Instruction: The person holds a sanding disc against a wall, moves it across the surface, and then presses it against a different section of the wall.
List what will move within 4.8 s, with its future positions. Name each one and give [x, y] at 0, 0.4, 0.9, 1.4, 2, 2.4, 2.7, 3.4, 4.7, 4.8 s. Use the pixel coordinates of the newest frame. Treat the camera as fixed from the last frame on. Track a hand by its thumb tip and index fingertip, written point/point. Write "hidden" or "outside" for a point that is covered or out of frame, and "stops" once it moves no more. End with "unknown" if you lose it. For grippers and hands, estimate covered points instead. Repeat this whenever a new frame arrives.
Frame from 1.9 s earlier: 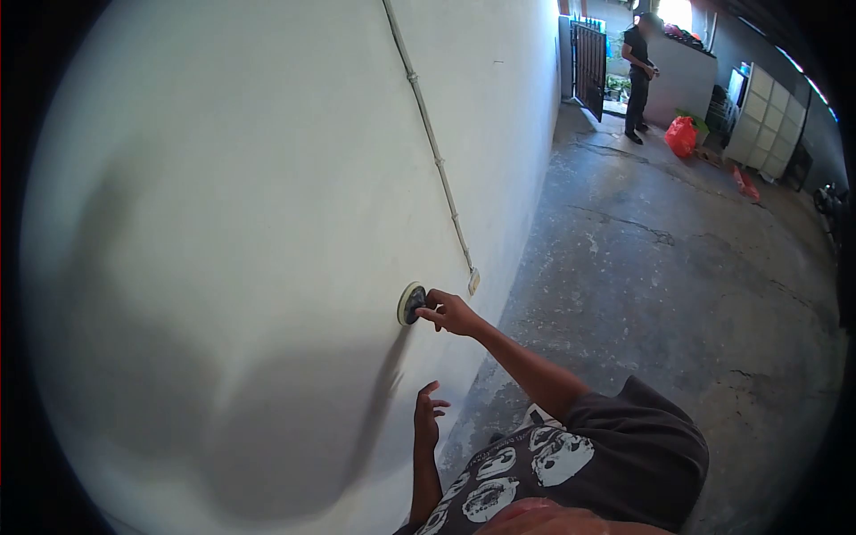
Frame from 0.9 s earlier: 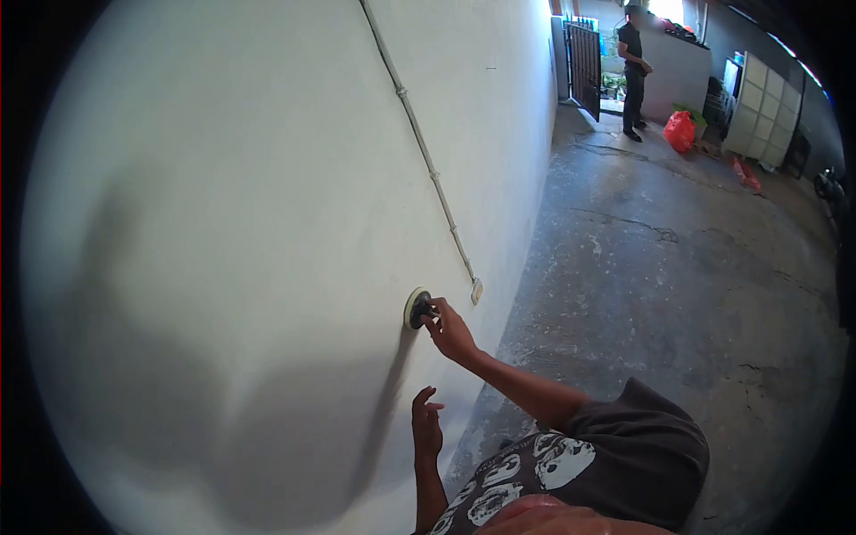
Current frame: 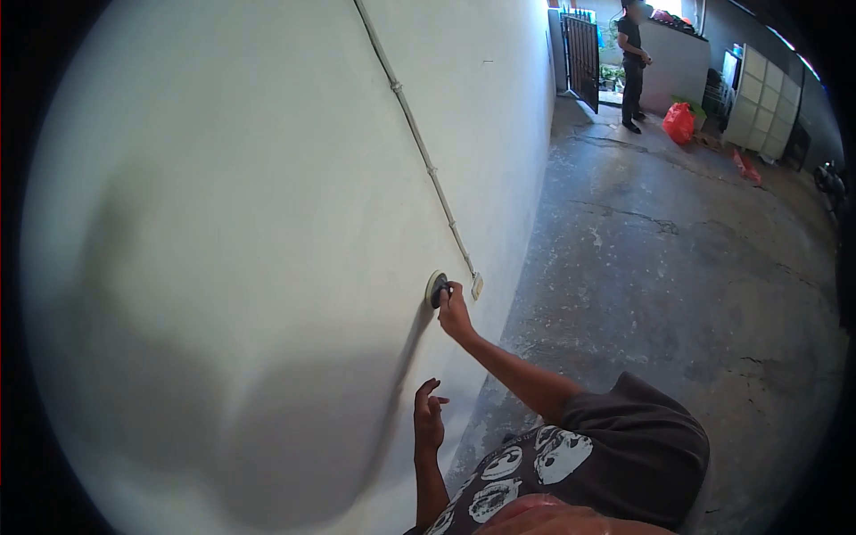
round black and cream sanding disc: [436, 290] [441, 287] [434, 287] [427, 297] [435, 287] [438, 284] [436, 287] [434, 293] [485, 349] [497, 362]
left hand: [433, 397]/[434, 383] [437, 401]/[438, 387] [433, 408]/[435, 394] [432, 409]/[433, 396] [435, 407]/[436, 394] [437, 404]/[439, 392] [438, 401]/[440, 389] [437, 399]/[438, 385] [467, 396]/[446, 376] [480, 397]/[451, 369]
right hand: [441, 289]/[447, 282] [440, 289]/[446, 281] [429, 287]/[446, 277] [420, 298]/[444, 286] [427, 287]/[449, 281] [430, 281]/[450, 277] [427, 285]/[450, 278] [431, 285]/[443, 283] [500, 324]/[476, 345] [512, 336]/[490, 356]

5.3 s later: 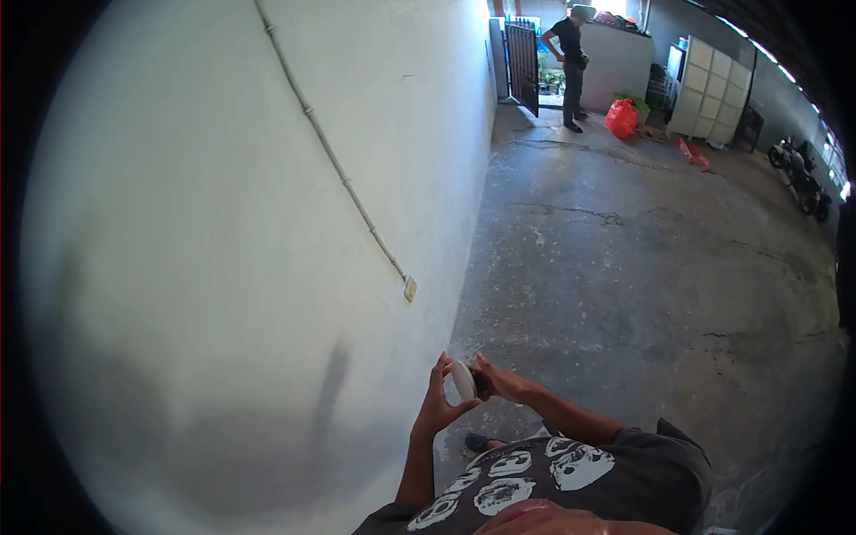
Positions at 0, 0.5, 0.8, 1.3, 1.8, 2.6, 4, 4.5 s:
round black and cream sanding disc: [467, 381] [546, 416] [561, 434] [540, 447] [536, 454] [538, 457] [404, 359] [343, 291]
left hand: [481, 405]/[442, 356] [569, 439]/[522, 391] [582, 455]/[535, 410] [567, 465]/[512, 428] [557, 472]/[504, 437] [560, 478]/[509, 440] [380, 466]/[339, 428] [362, 467]/[315, 450]
right hand: [481, 355]/[459, 375] [565, 391]/[529, 407] [584, 407]/[542, 418] [557, 423]/[523, 430] [555, 426]/[560, 450] [550, 441]/[551, 459] [421, 348]/[404, 348] [353, 279]/[348, 283]

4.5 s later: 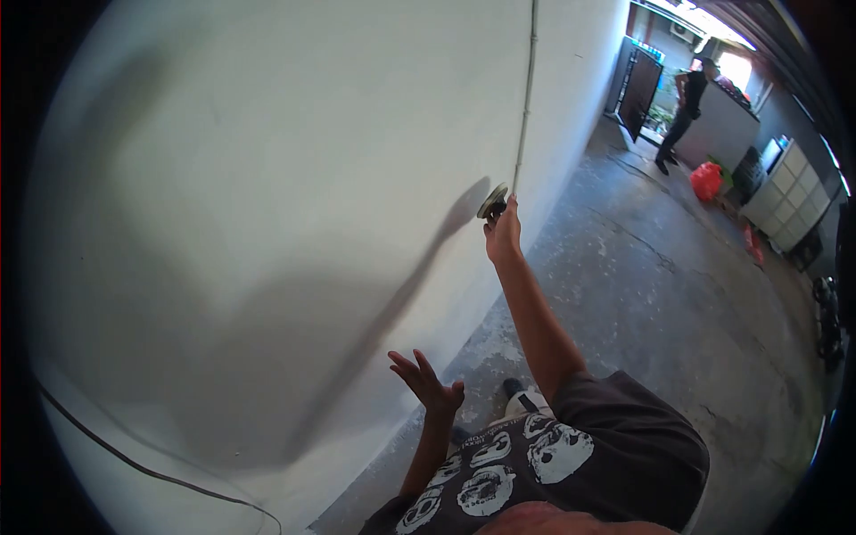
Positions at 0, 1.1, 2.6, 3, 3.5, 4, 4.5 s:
round black and cream sanding disc: [492, 202] [515, 145] [515, 147] [524, 112] [527, 105] [524, 113] [527, 116]
left hand: [464, 380]/[412, 349] [530, 235]/[495, 217] [537, 248]/[498, 232] [528, 255]/[492, 240] stops
right hand: [513, 195]/[495, 198] [505, 167]/[518, 137] [503, 165]/[523, 131] [512, 123]/[526, 92] [513, 116]/[530, 85] [510, 127]/[527, 93] [515, 128]/[532, 98]

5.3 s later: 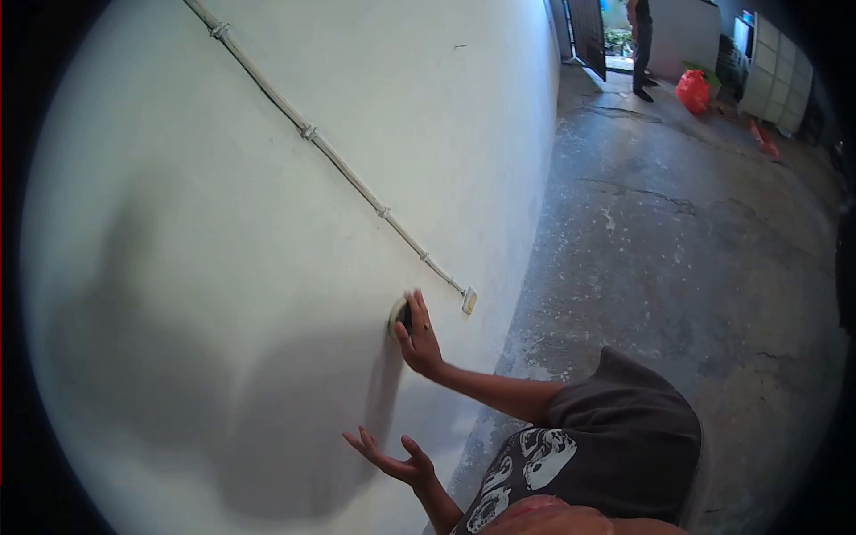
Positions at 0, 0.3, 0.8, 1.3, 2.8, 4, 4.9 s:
round black and cream sanding disc: [401, 318] [419, 328] [423, 336] [419, 350] [432, 340] [470, 248] [468, 232]
left hand: [403, 437]/[360, 431] [392, 453]/[348, 440] [395, 493]/[353, 476] [375, 507]/[340, 481] [375, 487]/[346, 461] [486, 347]/[474, 340] [476, 315]/[463, 305]
right hand: [394, 328]/[409, 296] [420, 316]/[436, 311] [416, 330]/[439, 325] [420, 344]/[431, 326] [432, 348]/[450, 327] [471, 244]/[483, 237] [470, 222]/[477, 221]

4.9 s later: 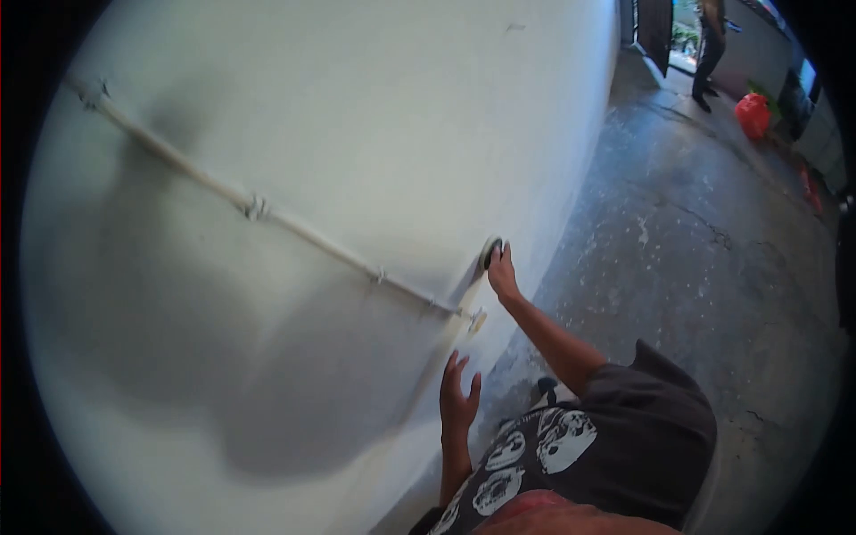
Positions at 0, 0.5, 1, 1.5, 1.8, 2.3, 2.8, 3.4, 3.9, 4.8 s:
round black and cream sanding disc: [491, 254] [479, 260] [486, 278] [481, 294] [483, 296] [484, 297] [477, 296] [462, 280] [461, 282] [422, 318]
left hand: [478, 375]/[466, 359] [481, 383]/[467, 365] [478, 382]/[463, 363] [469, 387]/[453, 371] [468, 387]/[450, 369] [471, 389]/[453, 371] [471, 392]/[451, 373] [479, 392]/[456, 371] [476, 393]/[456, 372] [448, 438]/[424, 417]
right hand: [495, 246]/[504, 241] [483, 256]/[492, 247] [492, 268]/[487, 278] [490, 284]/[480, 296] [492, 282]/[481, 295] [493, 285]/[481, 297] [482, 286]/[472, 297] [468, 276]/[464, 281] [465, 283]/[486, 265] [431, 326]/[441, 290]

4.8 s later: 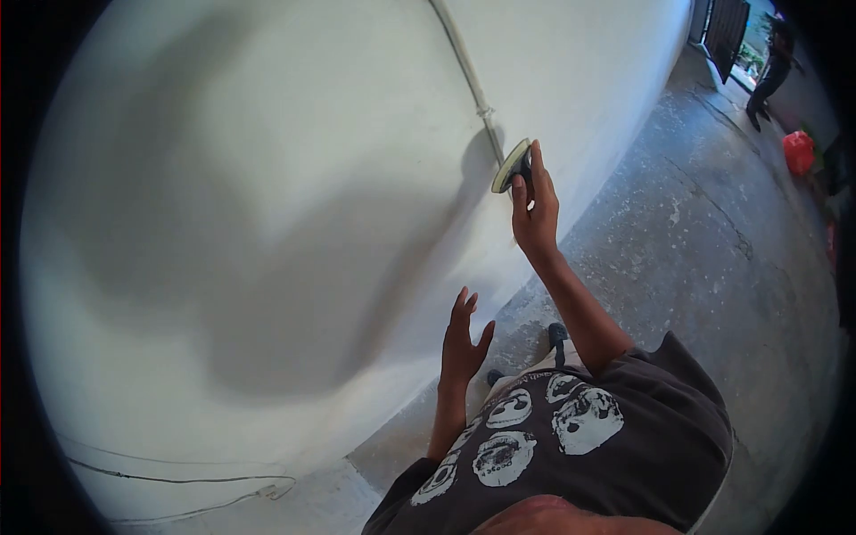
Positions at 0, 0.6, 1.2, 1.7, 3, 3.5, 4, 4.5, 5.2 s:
round black and cream sanding disc: [512, 166] [435, 202] [449, 187] [446, 195] [450, 231] [444, 249] [578, 194] [578, 124] [565, 79]
left hand: [494, 323]/[473, 295] [417, 393]/[400, 366] [298, 485]/[296, 466] [290, 470]/[282, 460] [414, 400]/[402, 377] [422, 394]/[417, 371] [467, 365]/[461, 342] [567, 267]/[558, 242] [568, 240]/[552, 219]
right hand: [518, 176]/[537, 141] [438, 214]/[459, 180] [446, 202]/[477, 170] [443, 210]/[469, 177] [452, 241]/[473, 214] [448, 258]/[468, 231] [582, 199]/[595, 184] [583, 128]/[590, 125] [575, 96]/[581, 79]

